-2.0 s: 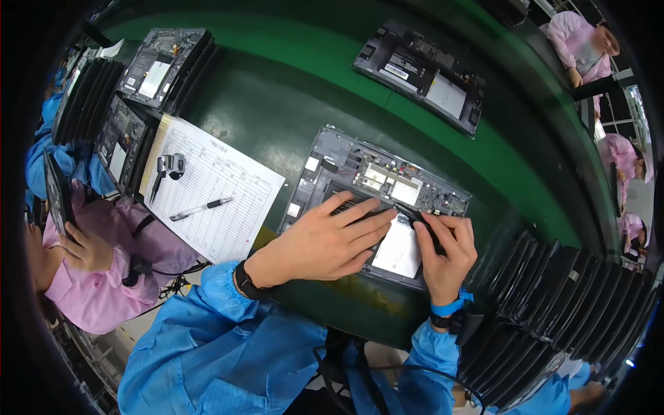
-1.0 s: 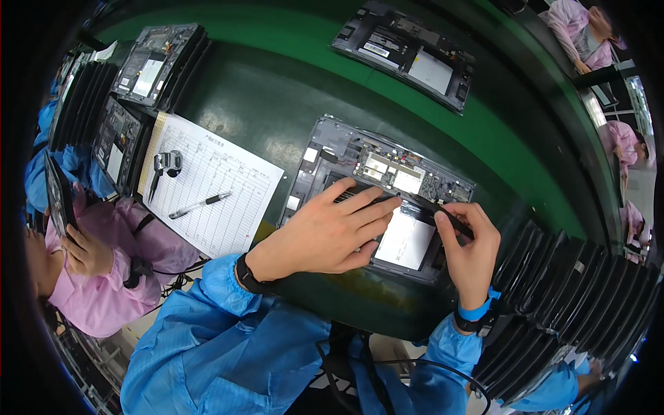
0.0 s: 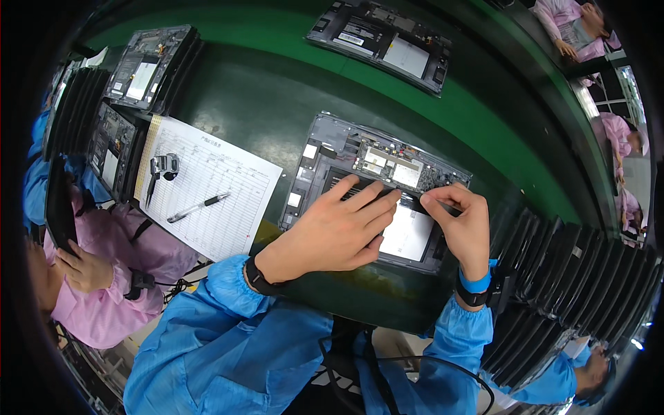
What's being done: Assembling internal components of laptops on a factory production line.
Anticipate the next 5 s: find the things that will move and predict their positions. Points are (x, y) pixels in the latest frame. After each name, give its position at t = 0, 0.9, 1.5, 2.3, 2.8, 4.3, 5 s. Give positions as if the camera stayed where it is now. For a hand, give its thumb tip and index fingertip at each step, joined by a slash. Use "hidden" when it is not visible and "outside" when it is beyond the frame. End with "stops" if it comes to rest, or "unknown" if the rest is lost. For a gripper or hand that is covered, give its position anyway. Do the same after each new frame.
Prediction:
black tweezers: (440, 205) (441, 169) (422, 168) (424, 232) (399, 327) (415, 292) (465, 307)
left hand: (374, 235)/(389, 208) (376, 229)/(394, 202) (374, 228)/(395, 202) (361, 244)/(391, 211) (369, 325)/(382, 314) (371, 303)/(390, 286) (360, 297)/(385, 279)
right hand: (424, 199)/(428, 196) (414, 184)/(433, 171) (403, 187)/(420, 182) (412, 239)/(433, 207) (390, 330)/(393, 320) (411, 288)/(415, 283) (455, 297)/(462, 292)

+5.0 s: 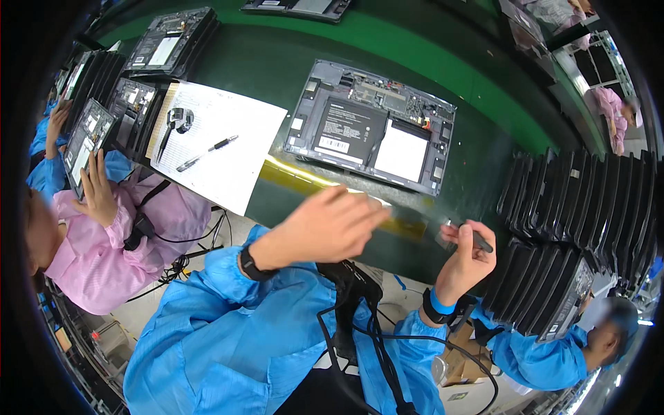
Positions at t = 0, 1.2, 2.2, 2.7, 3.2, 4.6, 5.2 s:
black tweezers: (472, 236) (456, 192) (420, 227) (410, 233) (501, 195) (438, 94) (498, 122)
small piece of yellow tape: (444, 221) hidden (375, 142) (375, 142) (375, 142) hidden hidden
small piece of yellow tape: hidden hidden hidden hidden (465, 192) (420, 124) (424, 122)
left hand: (362, 232)/(385, 204) (355, 179)/(376, 159) (367, 255)/(390, 226) (366, 254)/(390, 226) (377, 236)/(401, 201) (403, 161)/(426, 136) (416, 113)/(421, 92)
right hand: (460, 224)/(466, 219) (448, 187)/(455, 182) (415, 226)/(418, 221) (405, 231)/(410, 226) (507, 190)/(512, 178) (436, 87)/(436, 77) (495, 123)/(483, 123)

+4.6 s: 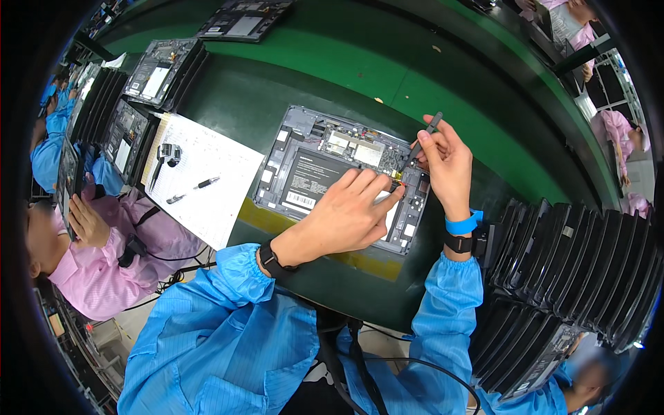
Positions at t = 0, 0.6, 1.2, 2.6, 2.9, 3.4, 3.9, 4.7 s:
black tweezers: (423, 139) (486, 174) (422, 233) (379, 191) (374, 195) (388, 188) (388, 188) (408, 190)
open laptop chassis with battery: (344, 177) (344, 177) (348, 178) (363, 53) stops
left hand: (377, 214)/(403, 190) (394, 164)/(400, 141) (280, 173)/(267, 136) (335, 227)/(348, 195) (334, 227)/(349, 196) (337, 224)/(359, 197) (342, 223)/(360, 195) (345, 222)/(361, 192)
right hand: (420, 132)/(423, 119) (482, 175)/(470, 173) (443, 212)/(427, 214) (369, 200)/(379, 167) (363, 204)/(370, 173) (388, 199)/(394, 182) (392, 195)/(397, 183) (398, 189)/(402, 180)

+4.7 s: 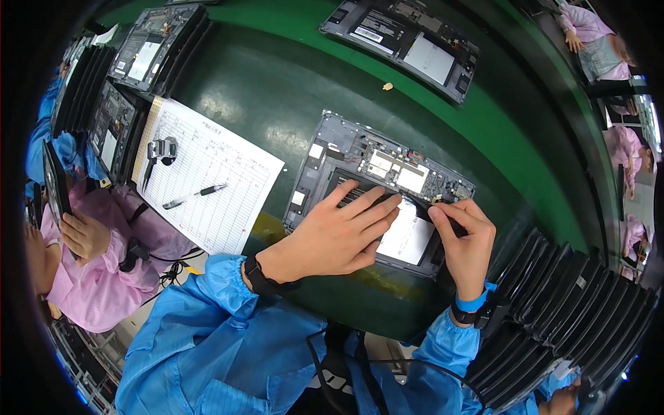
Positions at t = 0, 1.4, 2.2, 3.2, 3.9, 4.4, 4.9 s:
black tweezers: (444, 215) (443, 216) (443, 209) (443, 207) (441, 204) (439, 203) (431, 167)
right hand: (433, 212)/(439, 202) (431, 211)/(434, 204) (428, 202)/(432, 197) (428, 199)/(433, 196) (426, 198)/(431, 195) (426, 195)/(429, 193) (407, 185)/(425, 177)

